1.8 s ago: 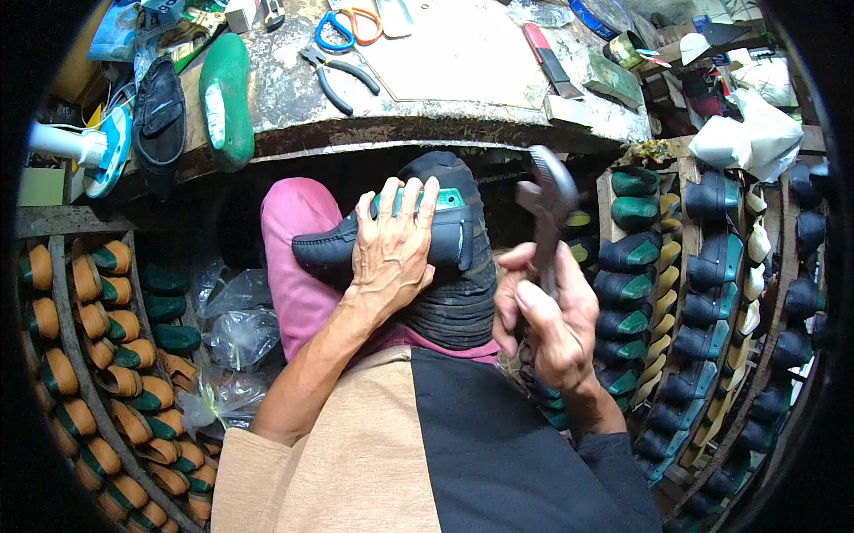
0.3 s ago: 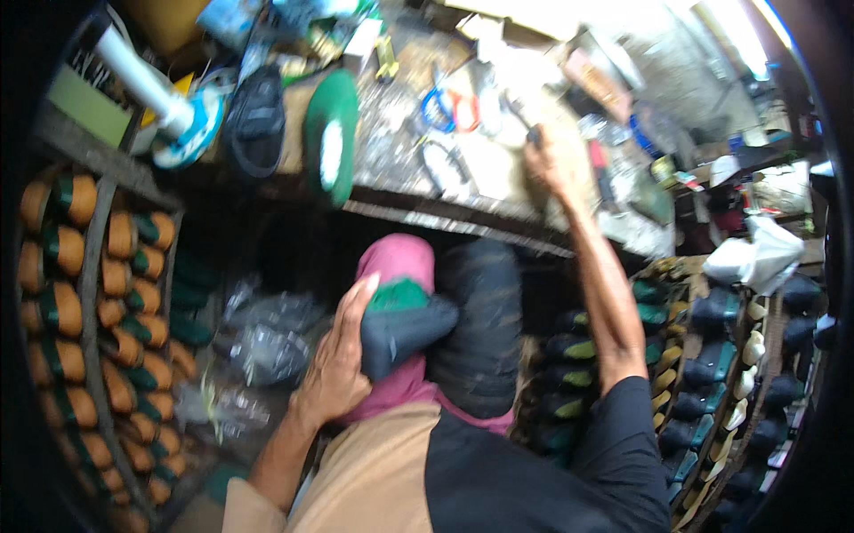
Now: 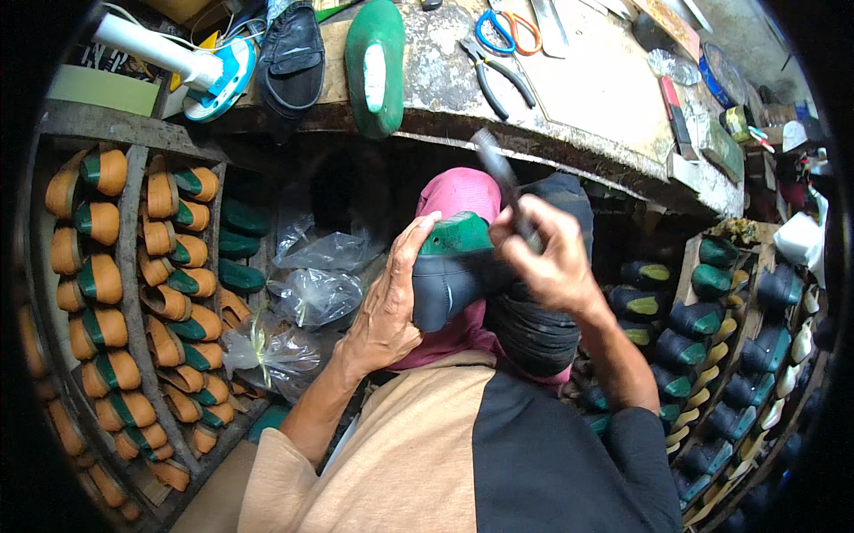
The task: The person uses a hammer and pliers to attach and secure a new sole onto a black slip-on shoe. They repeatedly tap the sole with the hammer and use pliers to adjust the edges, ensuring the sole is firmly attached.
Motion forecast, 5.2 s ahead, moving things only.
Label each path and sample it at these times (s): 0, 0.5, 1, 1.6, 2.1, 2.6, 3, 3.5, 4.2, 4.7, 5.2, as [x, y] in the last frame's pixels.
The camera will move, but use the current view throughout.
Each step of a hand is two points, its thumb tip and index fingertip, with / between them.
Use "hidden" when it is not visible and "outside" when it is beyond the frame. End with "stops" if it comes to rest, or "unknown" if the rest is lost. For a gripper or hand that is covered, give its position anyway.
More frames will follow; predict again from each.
black loafer on a green last: [460, 270] [447, 280] [446, 277] [449, 272] [466, 271] [461, 272] [493, 300] [498, 303] [506, 268] stops
metal lasting pliers with hammer head: [514, 203] [476, 271] [476, 259] [482, 240] [483, 313] [508, 311] [551, 322] [553, 301] [567, 295] [546, 351] [531, 340]
left hand: [423, 306]/[427, 219] [448, 314]/[426, 235] [433, 318]/[433, 233] [448, 306]/[442, 249] [459, 300]/[432, 246] [465, 302]/[438, 248] [494, 334]/[478, 265] [455, 280]/[501, 282] [468, 235]/[531, 247] [463, 238]/[529, 249] [456, 241]/[525, 249]
right hand: [506, 237]/[503, 230] [464, 293]/[476, 292] [465, 291]/[465, 286] [460, 281]/[464, 283] [465, 342]/[473, 348] [478, 351]/[475, 355] [531, 328]/[527, 339] [532, 313]/[528, 320] [556, 292]/[549, 301] [536, 369]/[558, 363] [523, 342]/[540, 328]

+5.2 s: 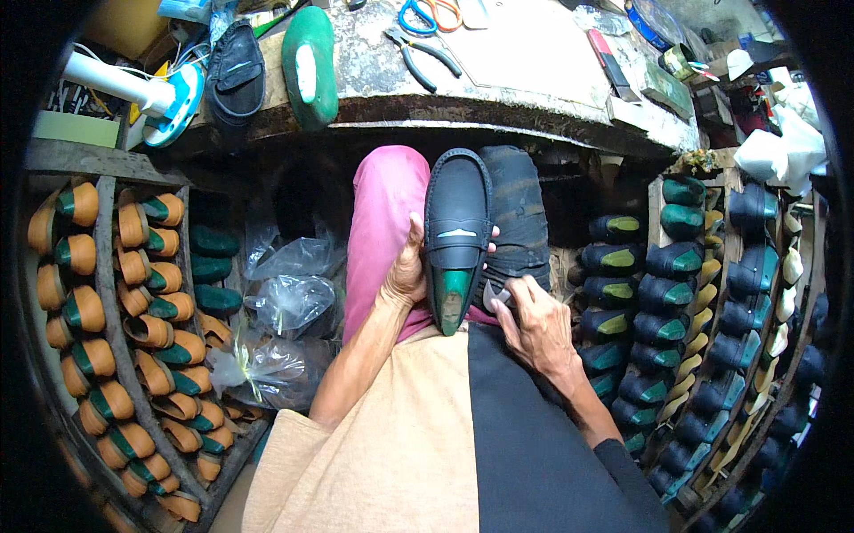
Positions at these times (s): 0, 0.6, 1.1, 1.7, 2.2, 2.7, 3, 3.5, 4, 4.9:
black loafer on a green last: [456, 237] [459, 241] [448, 231] [466, 228] [465, 246] [469, 246] [474, 247] [483, 254] [477, 262] [476, 257]
metal lasting pliers with hammer head: [502, 301] hidden hidden [516, 338] [569, 271] [531, 197] [523, 245] [525, 275] [506, 300] [514, 303]
left hand: [405, 213]/[479, 213] [422, 213]/[470, 226] [470, 259]/[431, 190] [454, 220]/[451, 185] [442, 227]/[447, 205] [449, 232]/[451, 202] [447, 237]/[447, 207] [461, 250]/[478, 246] [478, 264]/[459, 244] [478, 254]/[449, 240]
right hand: [494, 305]/[508, 288] [478, 268]/[479, 250] [480, 287]/[485, 251] [521, 359]/[532, 336] [560, 289]/[579, 285] [532, 224]/[563, 211] [532, 265]/[554, 251] [530, 291]/[549, 279] [500, 316]/[517, 323] [510, 318]/[528, 322]

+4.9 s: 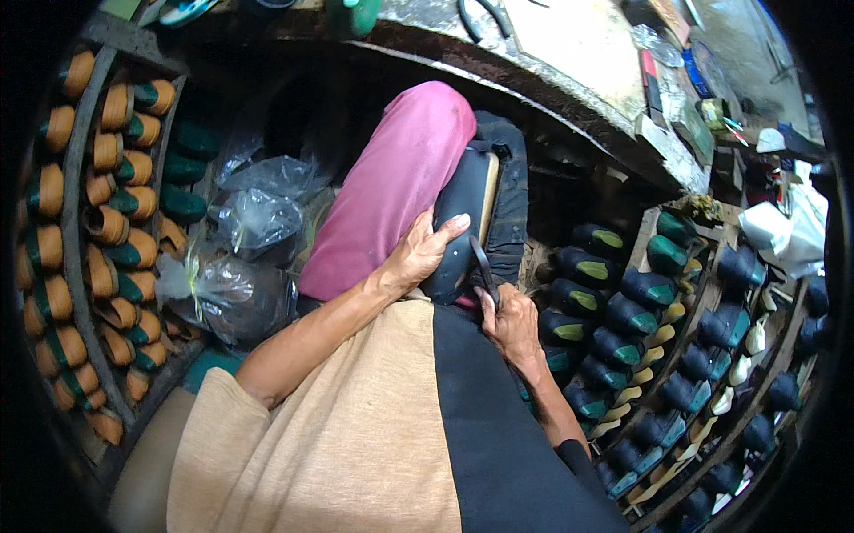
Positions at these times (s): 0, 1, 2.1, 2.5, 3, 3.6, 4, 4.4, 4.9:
black loafer on a green last: [463, 220] [469, 218] [465, 221] [466, 217] [476, 217] [484, 218] [478, 217] [472, 223] [474, 223]
metal lasting pliers with hammer head: [487, 278] [485, 272] [601, 54] [600, 57] [537, 174] [516, 200] [504, 204] [486, 237] [519, 229]
left hand: [469, 215]/[438, 196] [475, 221]/[450, 212] [473, 222]/[446, 195] [473, 215]/[444, 185] [483, 223]/[457, 220] [487, 232]/[475, 226] [479, 226]/[472, 214] [478, 222]/[469, 209] [478, 225]/[470, 216]
right hand: [479, 292]/[495, 301] [473, 280]/[474, 310] [579, 72]/[590, 68] [597, 63]/[604, 50] [517, 182]/[514, 189] [486, 216]/[488, 222] [483, 223]/[485, 224] [487, 246]/[493, 255] [489, 246]/[491, 255]

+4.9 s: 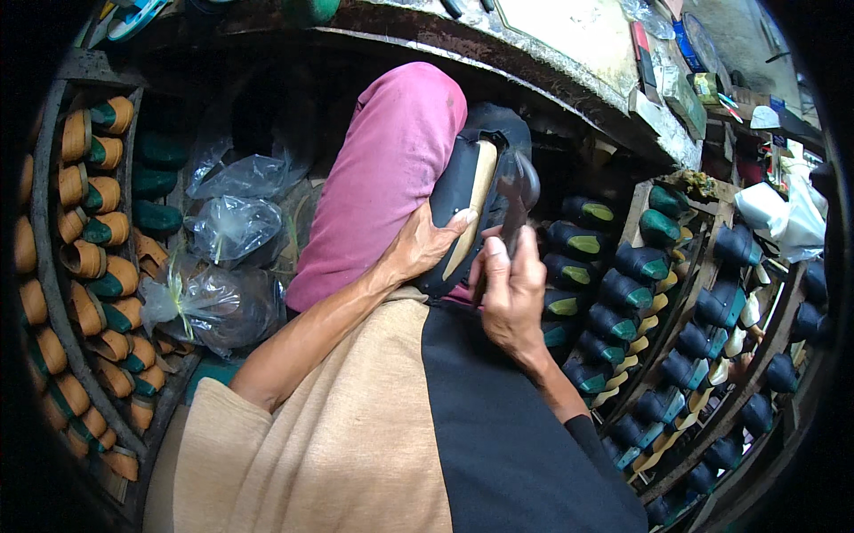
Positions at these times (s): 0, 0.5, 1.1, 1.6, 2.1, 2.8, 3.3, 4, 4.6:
metal lasting pliers with hammer head: [512, 220] [503, 226] [513, 253] [541, 168] [510, 205] [518, 252] [560, 103] outside [517, 155]
left hand: [467, 214]/[457, 203] [458, 199]/[469, 209] [437, 161]/[444, 136] [453, 165]/[459, 135] [451, 166]/[453, 135] [481, 173]/[463, 125] [475, 171]/[459, 122] [479, 173]/[461, 123] [484, 188]/[473, 129]
right hand: [481, 240]/[484, 249] [484, 248]/[489, 256] [501, 265]/[518, 263] [545, 190]/[561, 191] [526, 223]/[535, 214] [508, 257]/[513, 286] [551, 119]/[574, 122] outside [495, 174]/[496, 181]

